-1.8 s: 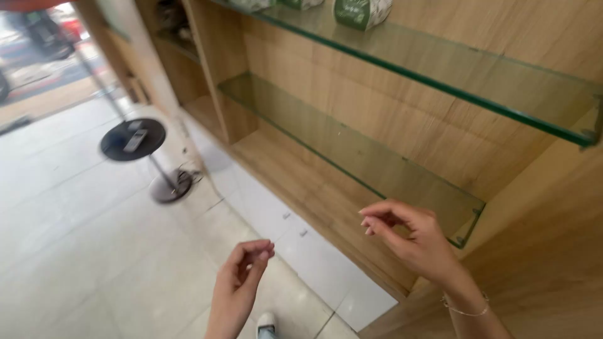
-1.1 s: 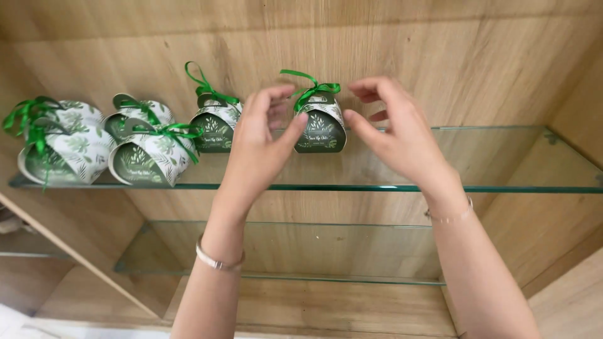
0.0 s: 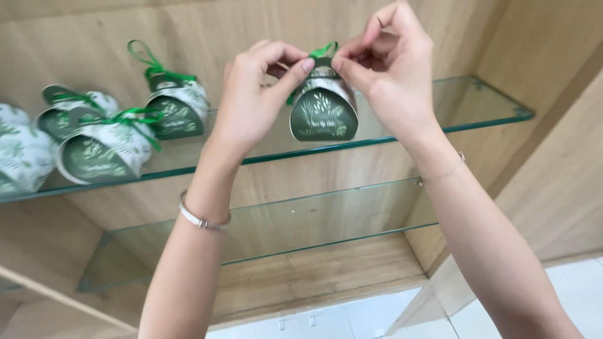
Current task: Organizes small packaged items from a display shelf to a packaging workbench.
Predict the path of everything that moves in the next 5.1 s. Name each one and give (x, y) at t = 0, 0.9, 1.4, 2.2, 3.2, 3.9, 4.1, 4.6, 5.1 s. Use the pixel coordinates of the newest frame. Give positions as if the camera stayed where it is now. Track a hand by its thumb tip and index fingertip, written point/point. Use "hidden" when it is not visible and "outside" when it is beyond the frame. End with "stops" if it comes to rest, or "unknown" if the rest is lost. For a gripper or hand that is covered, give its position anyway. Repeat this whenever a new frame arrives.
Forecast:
green and white gift box with ribbon: (323, 106) outside outside outside outside outside outside outside outside
left hand: (309, 67)/(306, 64) outside outside outside outside outside outside outside outside
right hand: (337, 58)/(371, 39) outside outside outside outside outside outside outside outside

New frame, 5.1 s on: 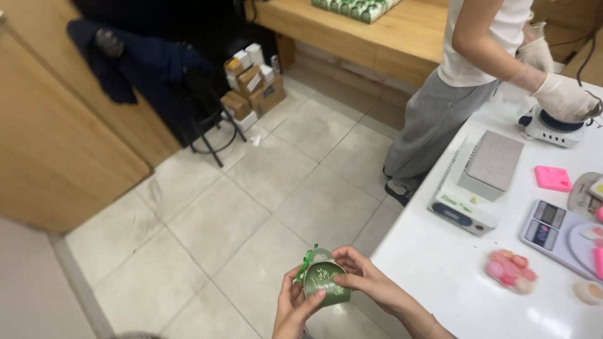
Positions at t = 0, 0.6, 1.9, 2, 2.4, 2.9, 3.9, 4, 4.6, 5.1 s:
green and white gift box with ribbon: (325, 280) (296, 175) (274, 26) (275, 26) (288, 12) (306, 8) (314, 7) stops
left hand: (318, 287)/(306, 263) (283, 164)/(283, 158) (261, 12)/(266, 11) (263, 12)/(268, 13) (280, 14)/(281, 20) (298, 5)/outside (312, 6)/outside (311, 5)/outside outside outside
right hand: (336, 274)/(330, 256) (298, 152)/(297, 156) (277, 10)/(277, 14) (278, 9)/(279, 12) outside outside outside outside outside (311, 14)/(312, 17)

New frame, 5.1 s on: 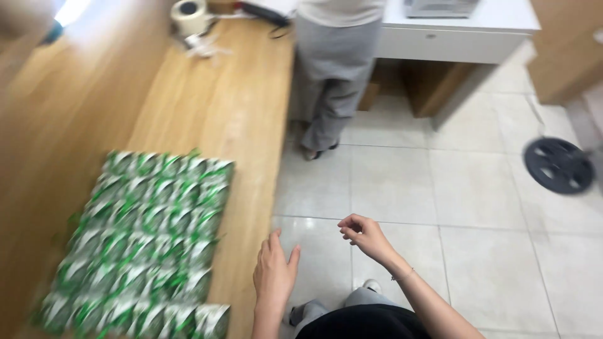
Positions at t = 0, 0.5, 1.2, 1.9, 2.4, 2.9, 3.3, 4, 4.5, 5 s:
left hand: (297, 248)/(275, 230) (461, 229)/(453, 205) (582, 153)/(582, 136) outside outside outside outside outside outside outside
right hand: (343, 229)/(339, 228) (488, 220)/(483, 218) outside outside outside outside outside outside outside outside

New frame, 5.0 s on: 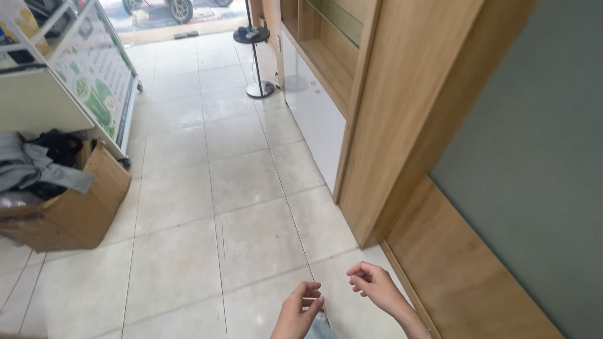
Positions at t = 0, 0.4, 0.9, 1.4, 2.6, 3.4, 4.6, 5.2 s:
green and white gift box with ribbon: hidden hidden hidden outside outside outside (245, 23) (255, 99)
left hand: (321, 296)/(317, 286) (301, 191)/(299, 187) (283, 110)/(283, 107) (281, 51)/(282, 49) outside outside (245, 44)/(262, 56) (256, 113)/(265, 141)
right hand: (353, 277)/(349, 276) (323, 164)/(320, 165) (302, 94)/(300, 94) (295, 39)/(293, 40) outside outside (241, 40)/(243, 50) (249, 120)/(248, 124)

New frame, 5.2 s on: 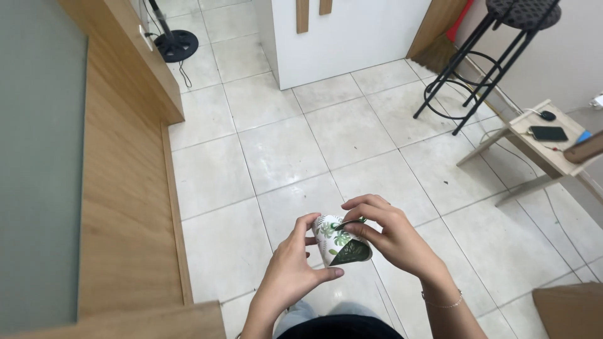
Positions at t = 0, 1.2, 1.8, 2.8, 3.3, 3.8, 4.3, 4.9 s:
green and white gift box with ribbon: (340, 241) outside outside outside outside outside outside outside
left hand: (344, 277)/(318, 217) outside outside outside outside outside outside outside
right hand: (348, 231)/(347, 226) outside outside outside outside outside outside outside

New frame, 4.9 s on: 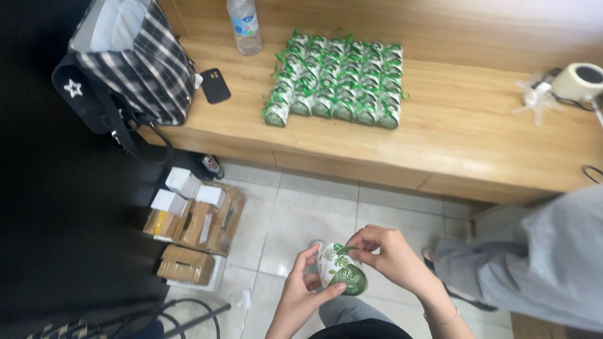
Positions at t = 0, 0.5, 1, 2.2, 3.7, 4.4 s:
green and white gift box with ribbon: (341, 269) (316, 141) (315, 107) (292, 103) stops
left hand: (342, 286)/(318, 246) (312, 153)/(299, 146) (288, 139)/(284, 137) (293, 93)/(298, 87) (273, 115)/(269, 99) (274, 109)/(270, 93)
right hand: (352, 254)/(349, 249) (323, 131)/(319, 129) (318, 106)/(317, 104) (293, 107)/(294, 103) (300, 120)/(299, 103) (300, 115)/(299, 100)

